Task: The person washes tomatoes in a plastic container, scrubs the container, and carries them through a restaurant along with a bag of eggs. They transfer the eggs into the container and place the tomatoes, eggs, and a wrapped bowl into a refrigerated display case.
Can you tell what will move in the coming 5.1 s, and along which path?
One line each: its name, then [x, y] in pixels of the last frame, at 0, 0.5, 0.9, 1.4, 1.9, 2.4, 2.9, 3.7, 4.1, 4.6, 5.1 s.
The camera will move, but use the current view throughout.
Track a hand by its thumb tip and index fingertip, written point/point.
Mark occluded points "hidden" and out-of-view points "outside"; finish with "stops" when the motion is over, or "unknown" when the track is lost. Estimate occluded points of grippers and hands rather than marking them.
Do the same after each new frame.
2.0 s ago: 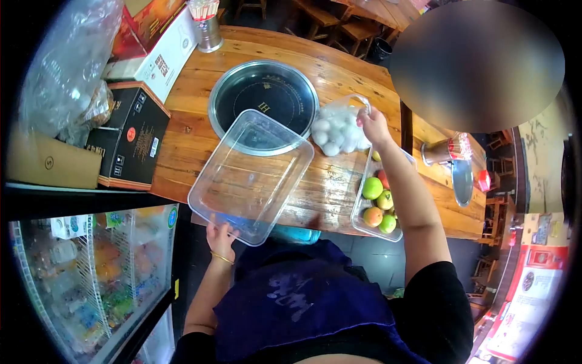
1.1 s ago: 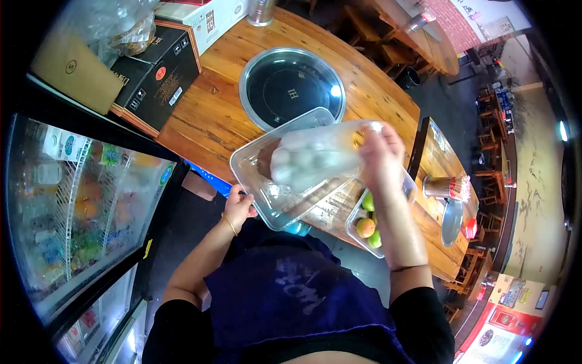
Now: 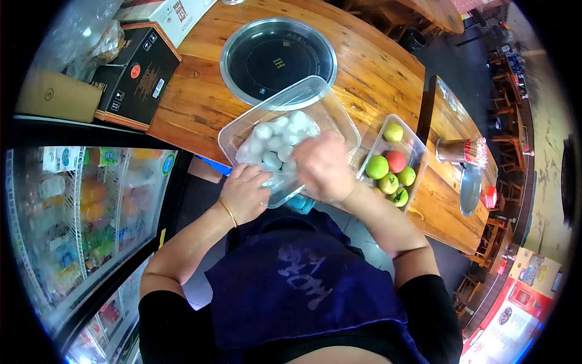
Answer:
plastic bag of pale blue eggs: [277, 146] [276, 153] [278, 161] [275, 164] [271, 158] [266, 154] [278, 154] [276, 155] [274, 145] stops
left hand: [265, 201]/[264, 194] [243, 190]/[237, 189] [260, 196]/[254, 202] [217, 184]/[220, 184] [237, 149]/[233, 148] [235, 130]/[232, 125] [279, 134]/[288, 132] [250, 129]/[258, 129] [252, 154]/[257, 144] [262, 131]/[276, 117] [248, 134]/[262, 123]
right hand: [301, 173]/[296, 161] [297, 206]/[289, 201] [295, 218]/[281, 211] [336, 182]/[335, 178] [272, 178]/[272, 170] [296, 135]/[293, 118] [289, 166]/[304, 136] [311, 153]/[311, 149] [284, 176]/[280, 157] [299, 133]/[303, 118] [299, 131]/[300, 125]

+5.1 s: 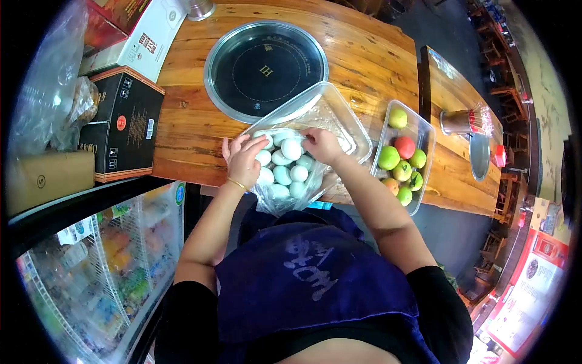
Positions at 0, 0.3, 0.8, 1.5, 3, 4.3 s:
clear plastic container: [301, 145] [301, 145] [295, 148] [283, 146] [312, 250] [358, 333]
plastic bag of pale blue eggs: [284, 166] [283, 167] [283, 166] [277, 160] [283, 286] outside
clear container of tomatoes: [402, 158] [402, 158] [405, 159] [396, 161] outside outside
left hand: [255, 159]/[267, 144] [244, 168]/[241, 158] [250, 191]/[237, 180] [261, 189]/[258, 179] [235, 294]/[261, 287] outside
right hand: [305, 142]/[304, 135] [319, 142]/[318, 137] [387, 195]/[386, 193] [414, 191]/[413, 188] [216, 362]/[226, 361] outside

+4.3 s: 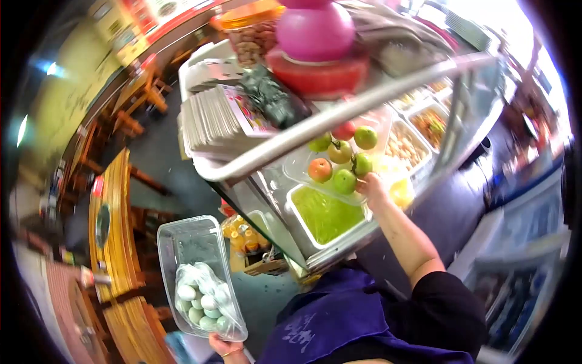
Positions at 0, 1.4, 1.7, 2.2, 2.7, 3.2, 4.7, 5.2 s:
clear plastic container: [200, 275] [279, 334] [287, 328] [317, 331] [359, 306] [364, 184] [301, 159] [301, 159]
plastic bag of pale blue eggs: [204, 298] [307, 350] [308, 348] [315, 351] [348, 326] [347, 193] [286, 167] [286, 167]
clear container of tomatoes: [338, 150] hidden hidden [276, 123] stops
left hand: [214, 328]/[215, 313] outside/[328, 357] outside/[317, 363] outside/[311, 363] [336, 361]/[334, 340] [327, 295]/[327, 280] [345, 351]/[346, 348] [370, 215]/[351, 209]
right hand: [365, 177]/[362, 171] [288, 141]/[288, 142] [296, 147]/[294, 148] [355, 290]/[351, 293] [409, 269]/[399, 264] [419, 167]/[409, 170] [382, 137]/[379, 128] [404, 167]/[403, 163]

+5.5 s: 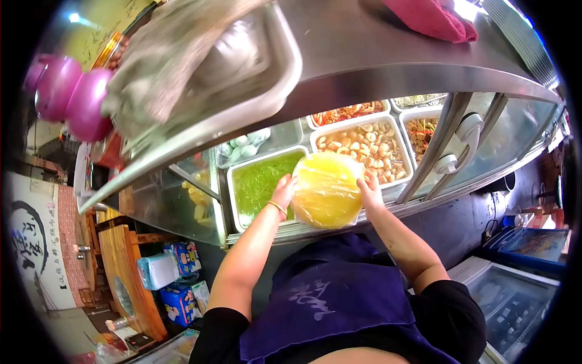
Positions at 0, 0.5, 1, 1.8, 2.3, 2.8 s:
plastic-wrapped yellow bowl: [327, 189] [318, 172] [310, 150] [298, 119] stops
sliding glass door with white handle: [466, 144] [466, 144] [466, 144] [466, 144] [463, 144] [341, 172]
left hand: [297, 176]/[292, 173] [280, 155]/[291, 157] [251, 138]/[261, 136] [270, 214]/[270, 208] [264, 283]/[261, 278] [248, 300]/[245, 297]
right hand: [358, 179]/[363, 172] [354, 147]/[354, 146] [329, 83]/[336, 84] [456, 196]/[475, 186] [469, 161]/[474, 142] [305, 225]/[326, 178]

